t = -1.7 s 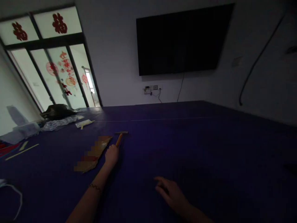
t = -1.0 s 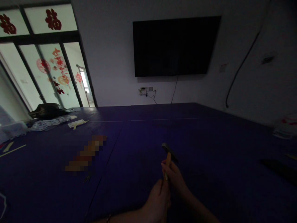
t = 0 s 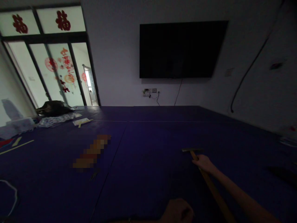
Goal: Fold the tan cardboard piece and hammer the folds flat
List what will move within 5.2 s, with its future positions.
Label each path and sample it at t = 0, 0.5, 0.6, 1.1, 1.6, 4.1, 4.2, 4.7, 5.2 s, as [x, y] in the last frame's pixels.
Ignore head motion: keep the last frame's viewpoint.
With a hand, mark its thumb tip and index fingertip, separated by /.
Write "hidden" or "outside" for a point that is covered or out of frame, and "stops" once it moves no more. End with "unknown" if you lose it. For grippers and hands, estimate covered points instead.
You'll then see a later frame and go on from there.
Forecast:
wooden-handled hammer: [206, 176] [204, 174] [205, 174] [205, 173] [204, 175] [209, 182] stops
tan cardboard piece with red stripes: [92, 152] [92, 152] [92, 152] [92, 152] [92, 152] [129, 145] [150, 167] [157, 172] [155, 171]
left hand: [189, 216]/[196, 219] [190, 216]/[197, 221] [191, 215]/[197, 221] [191, 216]/[197, 220] [191, 216]/[196, 221] [133, 145]/[133, 142] [152, 168]/[152, 159] [158, 169]/[156, 166] [148, 162]/[150, 164]
right hand: [192, 160]/[195, 164] [193, 161]/[196, 165] [193, 161]/[196, 165] [192, 162]/[196, 166] [190, 161]/[196, 166] [163, 169]/[162, 171] stops

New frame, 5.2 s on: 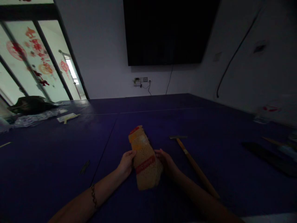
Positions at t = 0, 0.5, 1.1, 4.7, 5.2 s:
tan cardboard piece with red stripes: [145, 158] [140, 152] [138, 151] [145, 152] [148, 151]
left hand: [139, 151]/[141, 153] [134, 153]/[135, 151] [142, 159]/[141, 158] unknown

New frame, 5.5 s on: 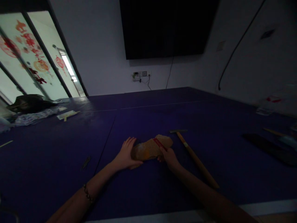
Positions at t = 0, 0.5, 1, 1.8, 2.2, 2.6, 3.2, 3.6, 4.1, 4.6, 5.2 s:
left hand: [141, 164]/[137, 139] [149, 164]/[148, 144] [145, 166]/[148, 144] [145, 164]/[148, 145] [139, 158]/[139, 145] [92, 157]/[92, 158] [90, 161]/[88, 165] [91, 159]/[90, 163] [101, 151]/[102, 151] [159, 147]/[160, 148] [160, 152]/[164, 153]
right hand: [159, 148]/[159, 149] [165, 143]/[167, 140] [165, 148]/[166, 146] [158, 153]/[152, 148] [158, 152]/[155, 148] [158, 149]/[156, 149] [159, 146]/[157, 144] [158, 147]/[156, 145] [158, 151]/[156, 142] [157, 156]/[155, 142] [160, 159]/[155, 143]

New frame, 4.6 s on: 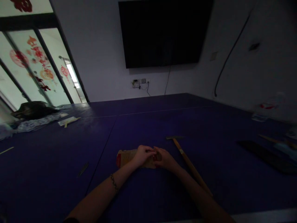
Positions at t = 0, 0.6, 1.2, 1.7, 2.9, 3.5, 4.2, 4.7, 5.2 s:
left hand: [156, 154]/[156, 155] [157, 159]/[160, 161] [156, 159]/[159, 159] [156, 158]/[159, 159] [156, 153]/[157, 153] stops
right hand: [154, 164]/[152, 149] [157, 166]/[152, 150] [155, 166]/[152, 150] [155, 160]/[153, 150] [157, 156]/[155, 152] [160, 153]/[157, 151] [159, 152]/[154, 148] [169, 148]/[169, 142] [180, 155]/[181, 156]

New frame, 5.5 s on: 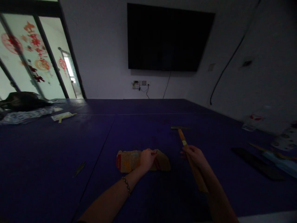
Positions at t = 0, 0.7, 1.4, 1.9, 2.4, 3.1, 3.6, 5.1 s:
wooden-handled hammer: [189, 156] [167, 162] [168, 164] [166, 162] [163, 164] [176, 156] [186, 164] [186, 166]
left hand: [157, 154]/[156, 155] [157, 154]/[158, 155] [157, 155]/[157, 156] [157, 155]/[157, 157] [157, 155]/[157, 156] [157, 155]/[158, 156] [157, 157]/[157, 156] [86, 166]/[89, 165]
right hand: [181, 147]/[179, 149] [170, 176]/[168, 173] [165, 179]/[166, 175] [164, 177]/[164, 172] [160, 177]/[160, 177] [174, 165]/[173, 162] [178, 141]/[182, 150] [177, 145]/[181, 151]

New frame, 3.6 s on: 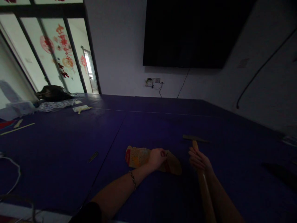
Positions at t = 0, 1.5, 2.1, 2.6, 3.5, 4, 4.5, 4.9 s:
wooden-handled hammer: [201, 172] [197, 173] [193, 174] [185, 177] [186, 179] [186, 177] [195, 174] [214, 168]
left hand: [167, 159]/[167, 157] [98, 155]/[101, 155] [150, 143]/[148, 144] [163, 156]/[161, 155] [161, 156]/[161, 156] stops
right hand: [192, 146]/[196, 155] [191, 150]/[195, 156] [185, 150]/[188, 157] [175, 152]/[179, 160] [176, 153]/[182, 161] [177, 154]/[177, 158] [184, 151]/[179, 149] [194, 149]/[193, 153]

